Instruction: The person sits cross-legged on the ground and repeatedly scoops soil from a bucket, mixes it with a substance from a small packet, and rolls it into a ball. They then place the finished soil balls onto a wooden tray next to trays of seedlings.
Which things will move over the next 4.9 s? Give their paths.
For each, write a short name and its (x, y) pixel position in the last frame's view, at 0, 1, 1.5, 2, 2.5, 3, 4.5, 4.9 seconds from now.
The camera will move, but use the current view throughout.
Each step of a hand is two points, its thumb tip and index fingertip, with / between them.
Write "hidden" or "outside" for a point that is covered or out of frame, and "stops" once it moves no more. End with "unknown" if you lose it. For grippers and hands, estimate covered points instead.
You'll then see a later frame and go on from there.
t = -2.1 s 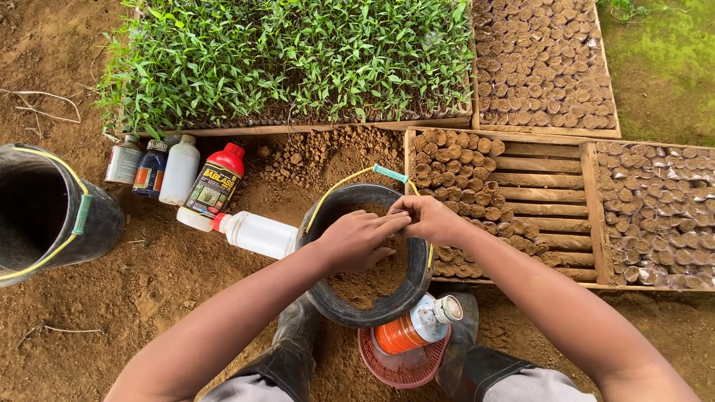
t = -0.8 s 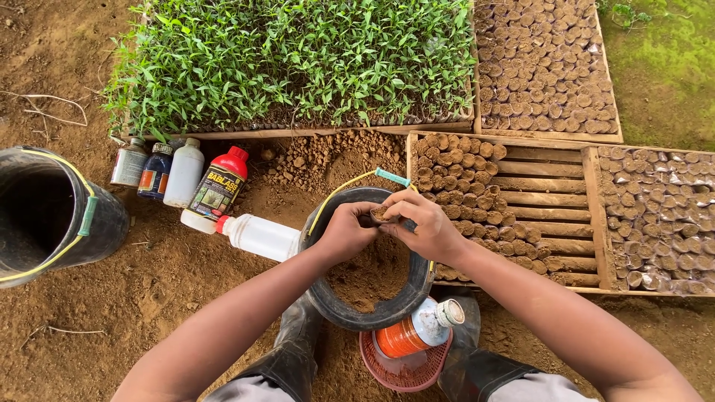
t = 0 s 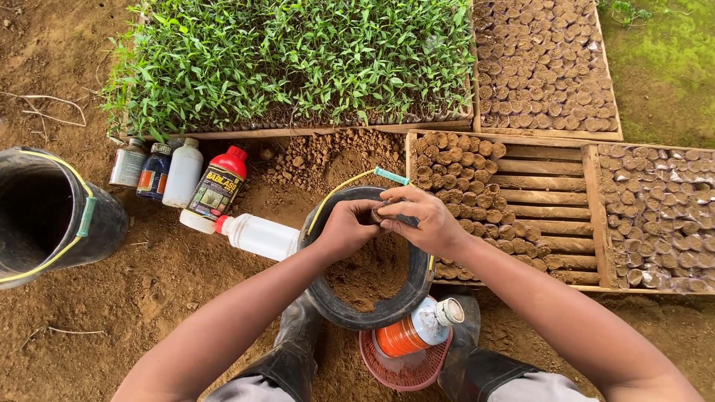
right hand: (382, 222)/(376, 213) (381, 227)/(371, 211) (382, 277)/(377, 268) (388, 301)/(394, 298) (410, 199)/(405, 216) (413, 161)/(397, 197) (390, 264)/(385, 237) (401, 283)/(397, 282)

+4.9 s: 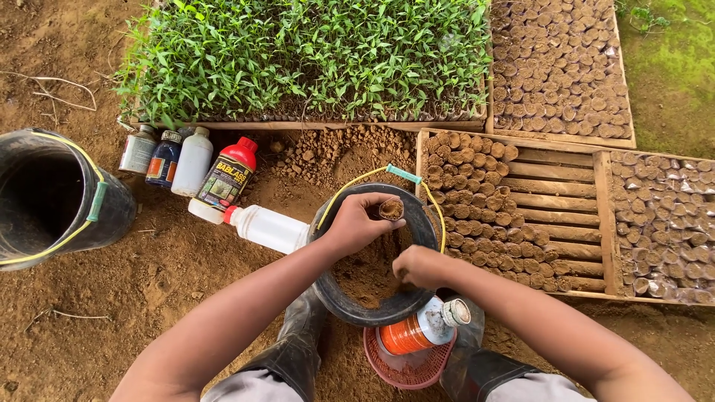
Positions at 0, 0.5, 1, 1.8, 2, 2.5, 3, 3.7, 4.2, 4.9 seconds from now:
small soil-filled plastic sleeve: (391, 209) (391, 210) (393, 215) (396, 215) (397, 215) (399, 216) stops
left hand: (401, 227)/(400, 202) (402, 227)/(401, 204) (401, 227)/(402, 211) (406, 229)/(404, 207) (404, 228)/(405, 206) (408, 229)/(407, 211) (409, 229)/(408, 209) (408, 230)/(409, 209) (410, 230)/(408, 210) (398, 188)/(400, 186)
right hand: (406, 281)/(402, 280) (421, 201)/(417, 203) (400, 212)/(396, 212) (394, 201)/(393, 183) (390, 209)/(390, 186) (402, 196)/(399, 183) (393, 205)/(393, 182) (399, 201)/(399, 180) (401, 194)/(396, 178) (401, 236)/(401, 203)

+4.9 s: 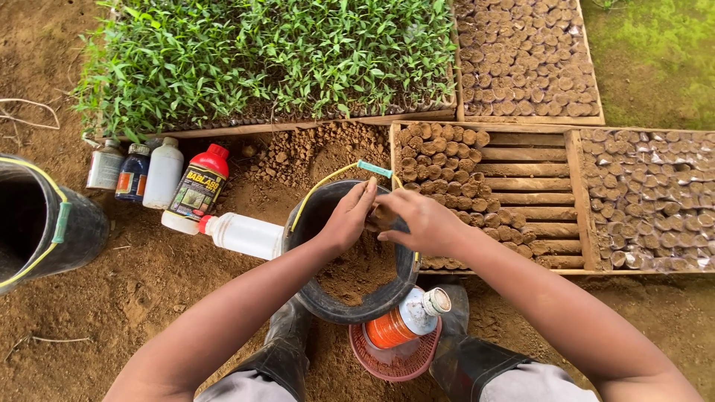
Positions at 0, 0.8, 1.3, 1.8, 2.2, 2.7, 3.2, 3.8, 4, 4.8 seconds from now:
small soil-filled plastic sleeve: (380, 218) (479, 186) (500, 180) (482, 176) (477, 180) (477, 176) (489, 143) hidden hidden hidden
left hand: (374, 185)/(377, 183) (405, 239)/(392, 234) (390, 248)/(382, 241) (379, 250)/(371, 243) (382, 249)/(373, 243) (379, 243)/(371, 236) (355, 253)/(347, 236) (359, 226)/(345, 185) (359, 239)/(346, 202) (383, 291)/(373, 268)
right hand: (380, 233)/(379, 200) (468, 193)/(471, 182) (489, 188)/(496, 180) (475, 183)/(480, 174) (479, 176)/(483, 180) (481, 173)/(486, 178) (447, 168)/(447, 163) (400, 211)/(399, 194) (399, 245)/(399, 231) (408, 279)/(410, 277)

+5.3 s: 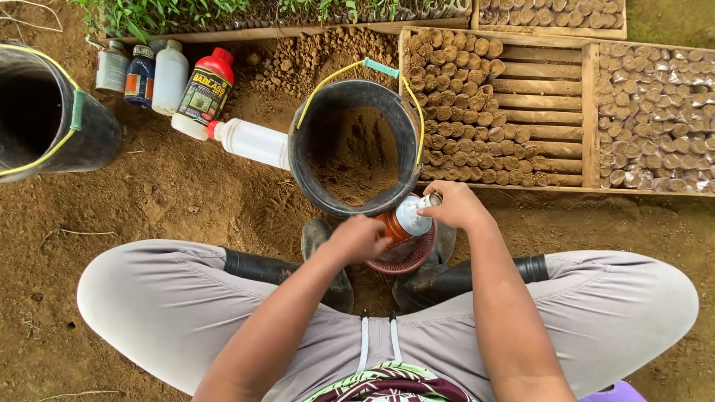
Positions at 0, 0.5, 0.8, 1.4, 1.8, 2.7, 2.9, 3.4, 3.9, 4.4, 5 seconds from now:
small clear plastic sleeve: hidden hidden hidden (379, 172) (371, 167) (378, 166) (384, 165) (390, 159) (393, 161) (394, 163) (351, 147)
spare clear plastic sleeve: hidden hidden hidden (381, 166) (372, 150) (382, 137) stops
left hand: (387, 238)/(381, 241) (412, 261)/(416, 248) (418, 264)/(415, 262) (378, 175)/(372, 164) (361, 169)/(351, 156) (370, 171)/(365, 155) (370, 168)/(366, 154) (392, 184)/(382, 163) (400, 193)/(391, 167) (395, 191)/(390, 171) (355, 178)/(353, 158)
right hand: (422, 215)/(427, 197) (422, 211)/(429, 197) (424, 212)/(430, 198) (390, 167)/(386, 157) (381, 164)/(382, 157) (393, 157)/(388, 156) (396, 157)/(396, 152) (403, 152)/(404, 148) (400, 156)/(403, 148) (399, 158)/(402, 148) (365, 196)/(369, 180)

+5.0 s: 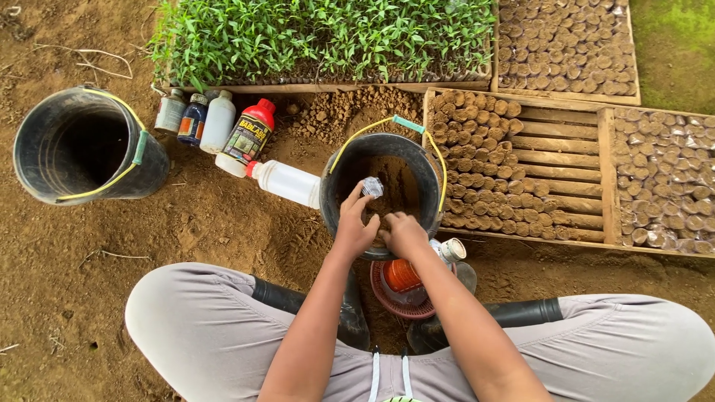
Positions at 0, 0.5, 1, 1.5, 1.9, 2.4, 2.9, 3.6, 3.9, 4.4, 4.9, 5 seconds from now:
small clear plastic sleeve: (372, 188) (370, 191) (372, 193) (392, 193) (384, 189) (376, 190) (384, 190) stops
left hand: (375, 217)/(373, 198) (365, 201)/(370, 191) (381, 226)/(374, 204) (393, 231)/(393, 204) (381, 224)/(385, 198) (373, 224)/(375, 199) (371, 219)/(382, 200) stops
right hand: (382, 234)/(386, 220) (375, 226)/(375, 217) (387, 235)/(388, 227) (398, 186)/(393, 191) (398, 191)/(392, 193) (382, 236)/(381, 221) (397, 193)/(393, 184) (403, 198)/(387, 190) (406, 197)/(389, 186) (388, 232)/(386, 231) (389, 192)/(381, 183) (390, 192)/(379, 180)

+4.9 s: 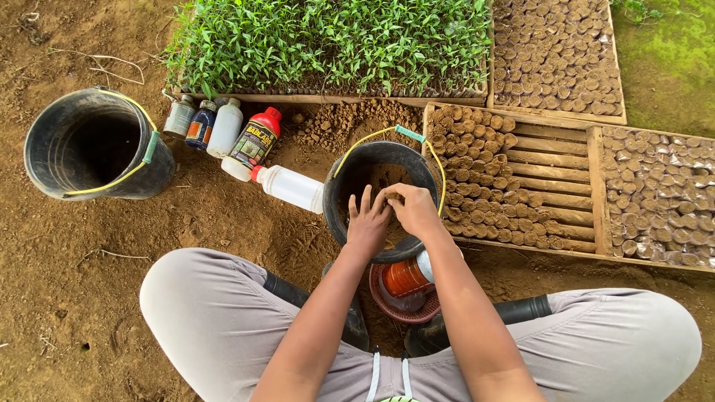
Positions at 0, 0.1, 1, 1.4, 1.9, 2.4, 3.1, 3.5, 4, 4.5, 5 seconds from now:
small clear plastic sleeve: (388, 200) (388, 201) (386, 198) (385, 198) (388, 201) (392, 199) (402, 203) (389, 200) (383, 204) (386, 204) (388, 206)
left hand: (377, 230)/(387, 210) (378, 228)/(386, 210) (376, 227)/(386, 209) (376, 229)/(386, 210) (379, 227)/(389, 208) (380, 229)/(390, 212) (396, 224)/(404, 195) (397, 213)/(393, 189) (386, 209)/(384, 192) (390, 210)/(385, 194) (393, 211)/(387, 193)
right hand: (393, 200)/(385, 191) (393, 200)/(384, 188) (403, 217)/(399, 210) (390, 241)/(387, 239) (394, 201)/(387, 187) (404, 206)/(390, 199) (406, 198)/(400, 188) (400, 198)/(397, 191) (393, 208)/(388, 200) (385, 211)/(385, 203) (385, 208)/(383, 199)

